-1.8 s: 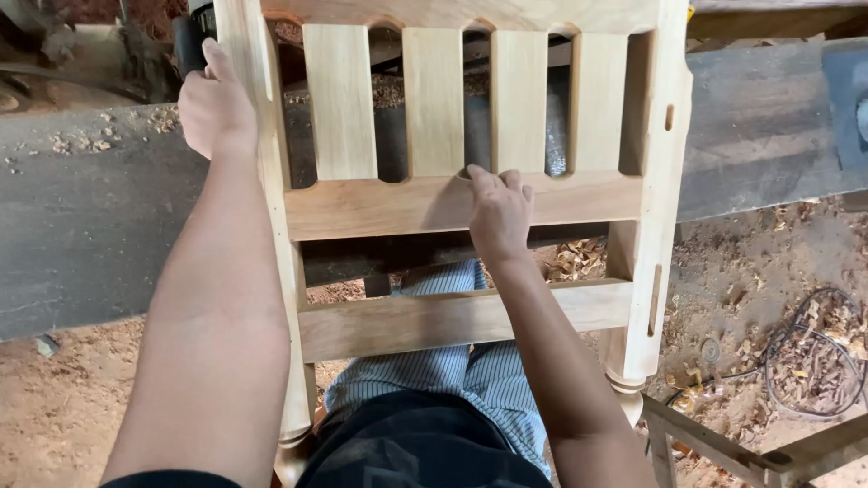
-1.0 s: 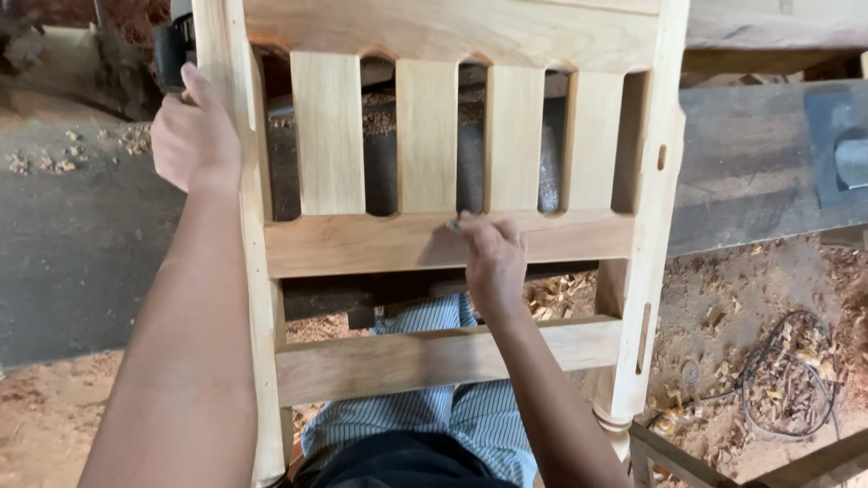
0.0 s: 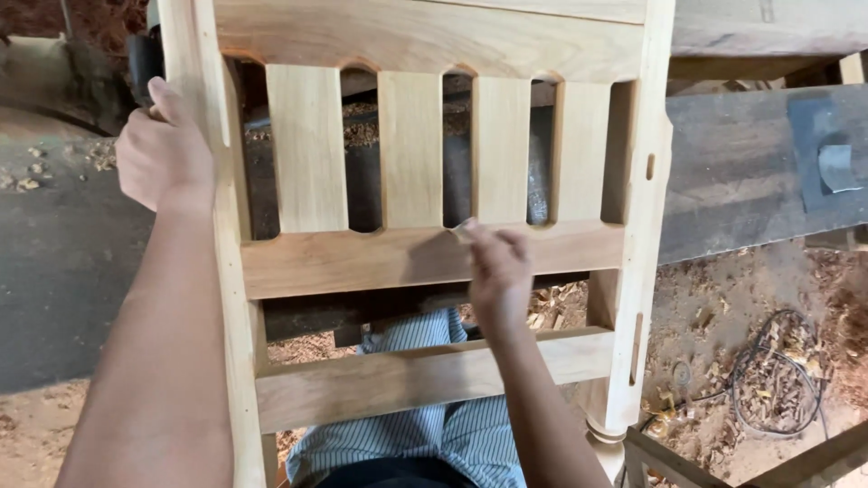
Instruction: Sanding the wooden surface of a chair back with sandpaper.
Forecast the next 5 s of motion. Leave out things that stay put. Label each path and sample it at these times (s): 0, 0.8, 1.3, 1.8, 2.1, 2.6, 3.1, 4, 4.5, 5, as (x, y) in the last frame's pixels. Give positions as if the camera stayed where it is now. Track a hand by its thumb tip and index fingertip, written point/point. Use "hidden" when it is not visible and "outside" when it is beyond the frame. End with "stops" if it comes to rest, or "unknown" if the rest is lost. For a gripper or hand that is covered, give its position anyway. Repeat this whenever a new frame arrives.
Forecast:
small dark folded sandpaper: (461, 233) (441, 248) (458, 251) (519, 250) (420, 293) (512, 258) (443, 216) (435, 165) (435, 120) (489, 200)
right hand: (470, 245)/(459, 233) (460, 247)/(445, 241) (479, 254)/(460, 250) (523, 228)/(515, 227) (417, 289)/(438, 291) (507, 246)/(507, 237) (445, 225)/(450, 210) (426, 184)/(445, 158) (428, 158)/(443, 128) (514, 203)/(507, 192)

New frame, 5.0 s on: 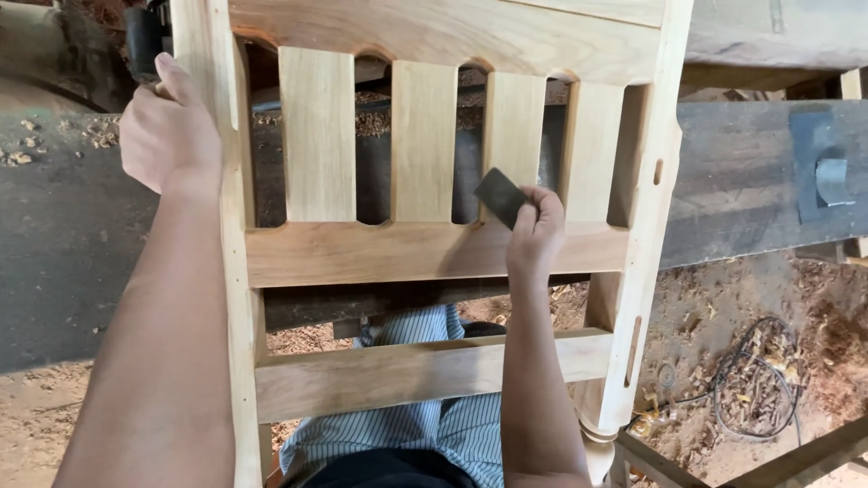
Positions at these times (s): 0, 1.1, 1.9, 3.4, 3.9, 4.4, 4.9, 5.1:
small dark folded sandpaper: (503, 198) (494, 170) (505, 149) (503, 152) (489, 166) (494, 156) (493, 96) (480, 142)
left hand: (161, 57)/(190, 117) (163, 61)/(184, 114) (157, 60)/(181, 120) (155, 60)/(182, 117) (158, 61)/(177, 115) (149, 52)/(179, 111) (151, 50)/(177, 111) (146, 45)/(176, 110)
right hand: (529, 202)/(522, 191) (482, 158)/(509, 166) (489, 146)/(525, 148) (495, 151)/(523, 162) (498, 183)/(502, 183) (476, 159)/(510, 157) (480, 93)/(531, 77) (473, 144)/(531, 110)

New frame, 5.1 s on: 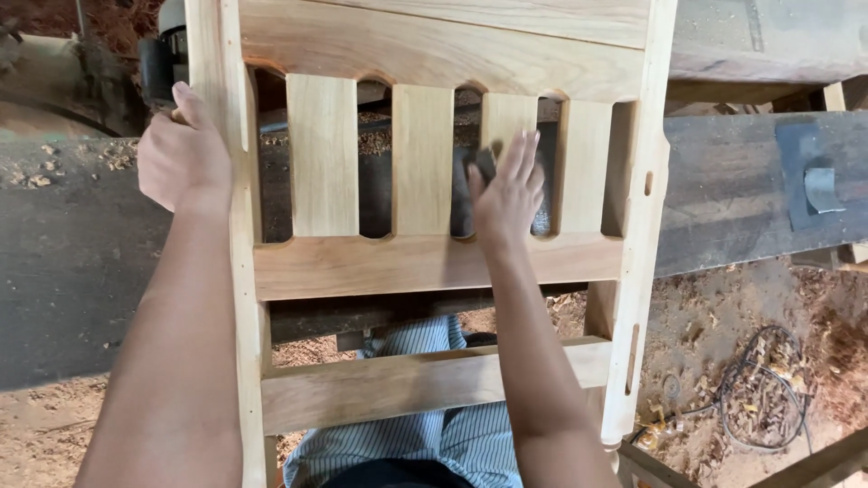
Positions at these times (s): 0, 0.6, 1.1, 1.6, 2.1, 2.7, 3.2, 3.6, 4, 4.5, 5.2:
small dark folded sandpaper: (481, 165) (498, 146) (495, 125) (484, 175) (479, 198) (496, 153) (449, 171) (452, 175) (447, 137) (446, 131) (448, 154)
left hand: (178, 86)/(201, 142) (183, 90)/(201, 143) (182, 86)/(202, 139) (180, 89)/(196, 137) (176, 85)/(199, 142) (177, 85)/(201, 145) (180, 69)/(202, 132) (195, 77)/(213, 142) (188, 78)/(210, 148) stops
right hand: (475, 168)/(529, 135) (490, 139)/(541, 114) (482, 126)/(530, 95) (473, 175)/(525, 142) (470, 194)/(525, 152) (491, 148)/(513, 151) (439, 203)/(465, 165) (440, 184)/(475, 158) (434, 140)/(470, 116) (437, 138)/(468, 117) (448, 158)/(470, 138)

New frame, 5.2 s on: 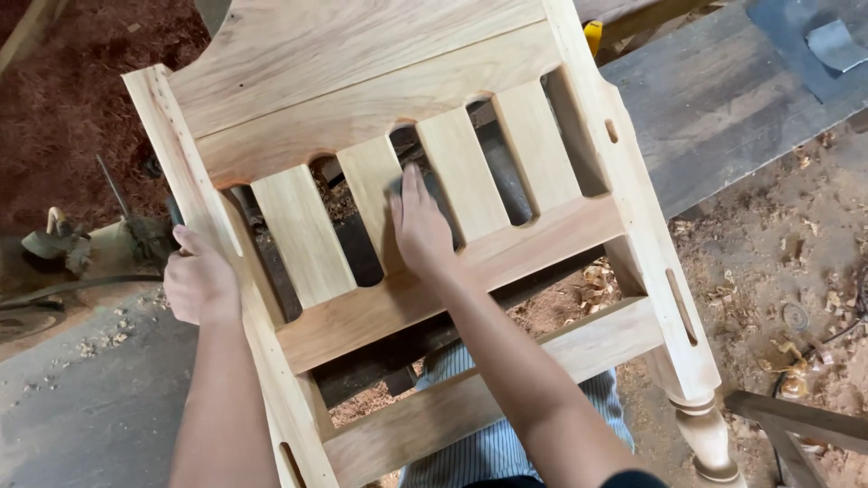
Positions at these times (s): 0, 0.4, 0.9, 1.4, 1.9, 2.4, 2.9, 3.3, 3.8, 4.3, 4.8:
small dark folded sandpaper: (399, 190) (388, 147) (391, 151) (389, 147) (396, 156) (399, 175) (400, 199) (402, 208) (388, 175) (387, 155) (387, 149)
right hand: (397, 194)/(415, 168) (384, 149)/(402, 127) (370, 161)/(409, 140) (365, 156)/(402, 144) (365, 167)/(386, 158) (371, 186)/(405, 163) (375, 216)/(420, 177) (369, 235)/(418, 184) (352, 200)/(406, 153) (352, 181)/(406, 137) (358, 167)/(404, 135)

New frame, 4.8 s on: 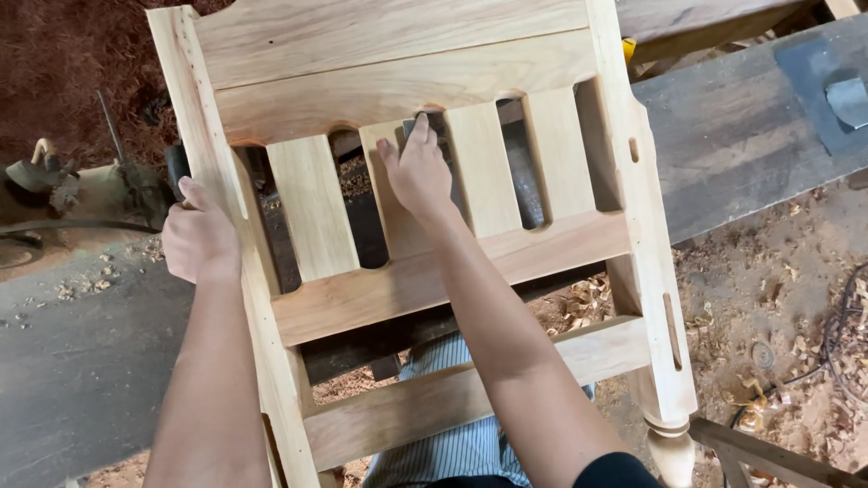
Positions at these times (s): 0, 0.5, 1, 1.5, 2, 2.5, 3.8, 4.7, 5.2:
small dark folded sandpaper: (410, 130) (438, 197) (392, 180) (540, 196) (522, 203) (510, 224) (492, 226) (472, 264) (467, 261)
right hand: (378, 144)/(428, 118) (434, 215)/(440, 184) (400, 193)/(403, 153) (533, 191)/(537, 185) (517, 189)/(531, 186) (499, 216)/(511, 225) (470, 223)/(498, 220) (448, 291)/(476, 247) (477, 286)/(464, 247)

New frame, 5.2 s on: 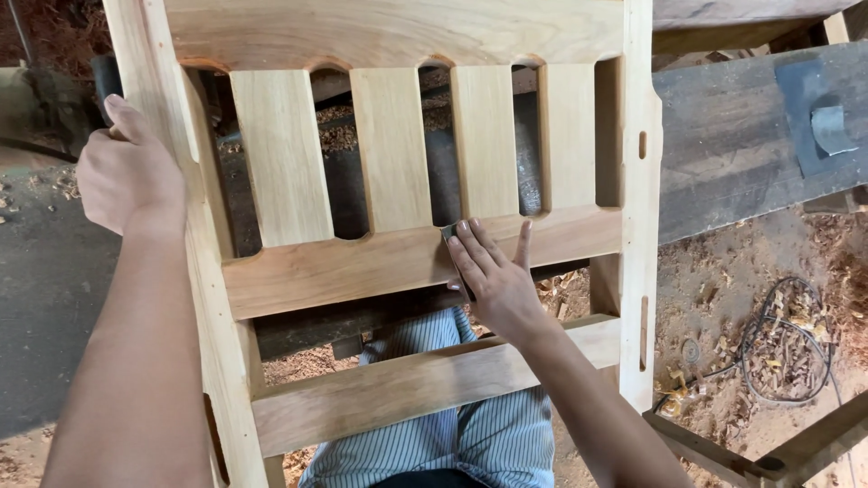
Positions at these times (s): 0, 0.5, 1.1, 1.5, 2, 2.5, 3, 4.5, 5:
small dark folded sandpaper: (454, 249) (432, 234) (430, 215) (427, 201) (429, 204) (429, 199) (535, 231) hidden hidden
left hand: (109, 97)/(151, 161) (106, 98)/(146, 160) (107, 96)/(145, 153) (106, 94)/(144, 155) (104, 92)/(144, 155) (107, 93)/(148, 155) (105, 93)/(139, 147) (107, 90)/(150, 147) (102, 87)/(145, 142)
right hand: (462, 278)/(453, 234) (449, 247)/(437, 205) (419, 231)/(444, 199) (434, 216)/(438, 185) (437, 229)/(451, 194) (426, 207)/(447, 174) (541, 244)/(544, 218) (352, 249)/(327, 210) (353, 250)/(337, 208)

